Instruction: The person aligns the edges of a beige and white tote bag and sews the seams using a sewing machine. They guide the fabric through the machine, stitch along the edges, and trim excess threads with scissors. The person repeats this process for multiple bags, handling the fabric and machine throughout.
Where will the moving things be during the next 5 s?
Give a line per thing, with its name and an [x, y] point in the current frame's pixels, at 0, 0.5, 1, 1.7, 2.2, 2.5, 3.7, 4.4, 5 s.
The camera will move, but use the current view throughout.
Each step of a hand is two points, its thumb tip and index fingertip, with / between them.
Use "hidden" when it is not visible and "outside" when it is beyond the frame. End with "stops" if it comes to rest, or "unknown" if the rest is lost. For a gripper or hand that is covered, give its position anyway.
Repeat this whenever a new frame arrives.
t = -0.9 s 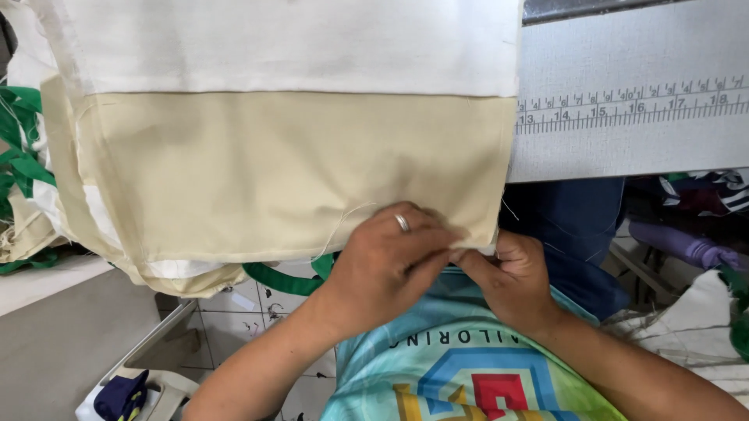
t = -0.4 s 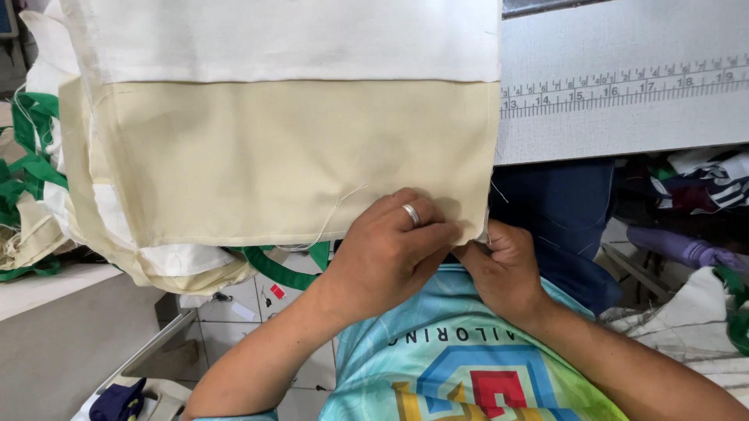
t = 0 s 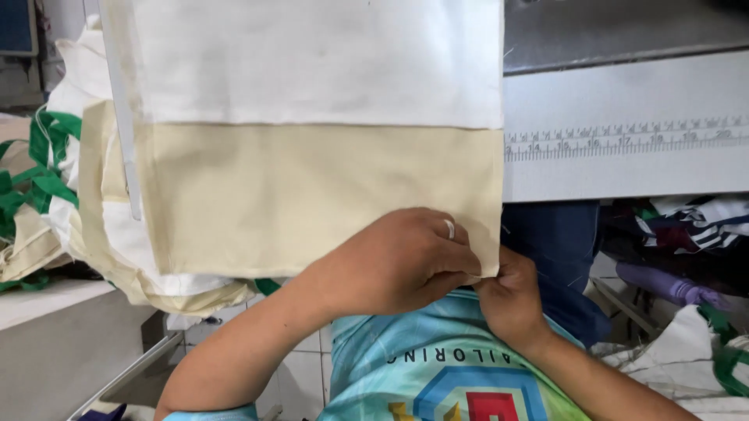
beige and white tote bag with green handles: [316, 143] [304, 133] [302, 121] [312, 118] [308, 118] [304, 112] [292, 94] [277, 72] [273, 49]
left hand: [471, 273]/[474, 286] [469, 161]/[463, 131] [475, 165]/[473, 100] [457, 223]/[469, 197] [458, 198]/[458, 193] [451, 182]/[451, 179] [455, 153]/[444, 157] [457, 95]/[447, 94] [451, 53]/[442, 72]
right hand: [469, 264]/[459, 263] [464, 264]/[450, 249] [461, 246]/[457, 251] [459, 219]/[454, 236] [459, 224]/[456, 221] [465, 213]/[454, 240] [476, 209]/[478, 175] [481, 157]/[483, 116] [485, 136]/[479, 93]

